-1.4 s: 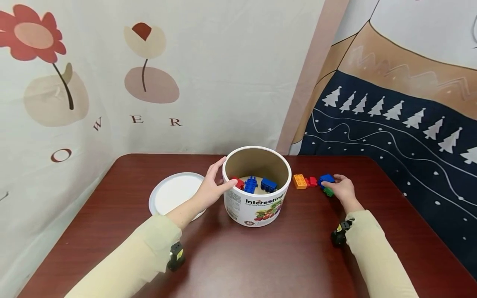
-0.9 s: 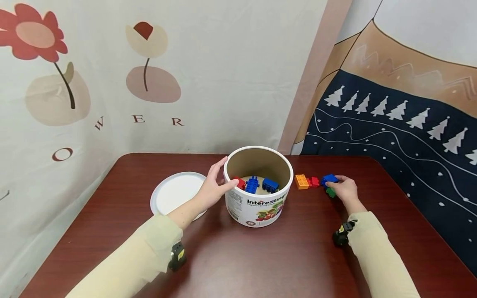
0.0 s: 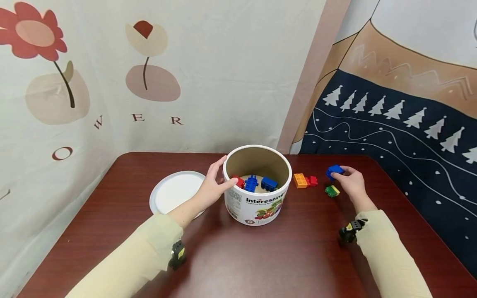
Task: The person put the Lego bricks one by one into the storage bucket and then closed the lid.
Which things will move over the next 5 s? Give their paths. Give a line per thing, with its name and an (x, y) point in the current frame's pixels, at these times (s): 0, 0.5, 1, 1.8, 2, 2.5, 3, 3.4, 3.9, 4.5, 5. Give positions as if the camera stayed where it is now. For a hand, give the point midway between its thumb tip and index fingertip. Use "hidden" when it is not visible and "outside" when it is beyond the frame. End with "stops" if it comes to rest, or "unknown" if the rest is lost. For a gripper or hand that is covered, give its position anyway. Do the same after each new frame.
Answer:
large blue Lego brick: (335, 172) (332, 168) (322, 163) (294, 157) (286, 157) (268, 162) hidden hidden hidden hidden hidden
right hand: (331, 170) (328, 165) (317, 159) (291, 153) (283, 153) (268, 156) (288, 147) (310, 159) (324, 173) (319, 176) (297, 178)

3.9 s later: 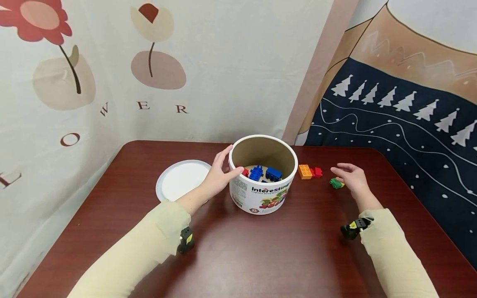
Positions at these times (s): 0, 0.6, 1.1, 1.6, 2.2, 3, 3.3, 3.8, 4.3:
orange Lego brick: (305, 171) (305, 171) (305, 171) (303, 169) (301, 170) (305, 162) (305, 161) (306, 157) (306, 150)
right hand: (330, 166) (324, 168) (302, 170) (298, 170) (296, 170) (303, 162) (305, 160) (306, 157) (305, 148)

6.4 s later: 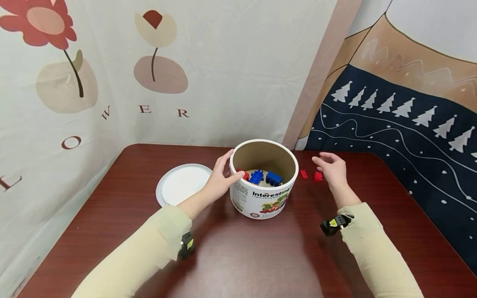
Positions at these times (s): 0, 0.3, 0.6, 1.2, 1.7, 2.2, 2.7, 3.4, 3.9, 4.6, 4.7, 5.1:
small red Lego brick: (318, 176) (318, 176) (317, 174) (317, 174) (315, 174) (315, 171) (318, 165) (310, 156) (301, 151) (278, 156) (276, 156) (270, 185)
right hand: (312, 155) (313, 167) (313, 174) (312, 176) (310, 175) (312, 170) (316, 164) (309, 155) (299, 150) (275, 154) stops

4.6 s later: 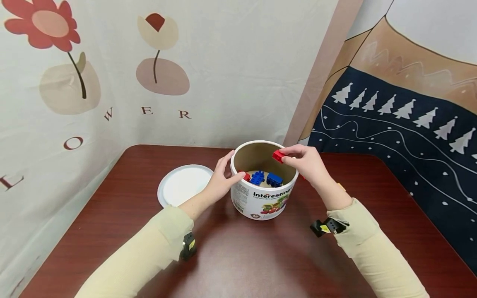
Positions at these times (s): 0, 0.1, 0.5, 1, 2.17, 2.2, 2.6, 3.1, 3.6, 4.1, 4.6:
small red Lego brick: (279, 156) (276, 157) (270, 186) hidden hidden hidden hidden hidden hidden hidden hidden
flat red Lego brick: (305, 175) (305, 175) (305, 175) (305, 175) (302, 174) (302, 174) (303, 174) (305, 170) (307, 165) (309, 157) (306, 151)
right hand: (275, 155) (273, 155) (274, 155) (299, 144) (298, 176) (298, 176) (299, 175) (302, 171) (304, 165) (307, 157) (303, 150)

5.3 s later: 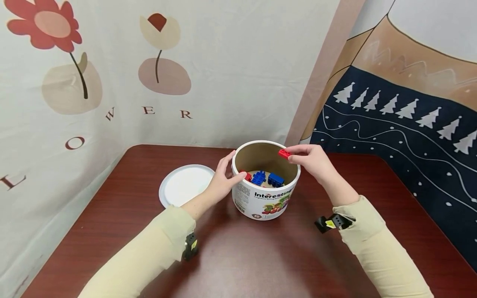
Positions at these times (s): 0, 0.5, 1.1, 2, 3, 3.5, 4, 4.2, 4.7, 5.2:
flat red Lego brick: (285, 154) (274, 159) (264, 184) stops
small yellow Lego brick: (343, 188) (343, 188) (343, 188) (343, 188) (338, 185) (337, 179) (333, 171) (331, 168) (320, 159) (307, 152)
right hand: (281, 154) (271, 158) (301, 149) (342, 188) (335, 188) (333, 181) (329, 173) (326, 169) (317, 160) (305, 154)

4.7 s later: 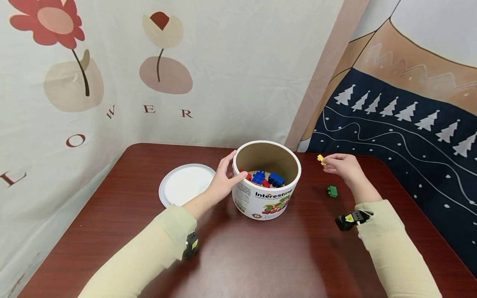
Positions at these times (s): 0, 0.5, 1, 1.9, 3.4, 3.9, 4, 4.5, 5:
small yellow Lego brick: (321, 159) (309, 153) (293, 150) (266, 178) (267, 183) stops
green Lego brick: (332, 191) (332, 191) (332, 191) hidden (332, 192) (327, 189) (326, 190) (326, 184) (324, 173)
right hand: (318, 160) (306, 154) (291, 151) (275, 157) (331, 190) (324, 192) (323, 192) (322, 184) (318, 173)

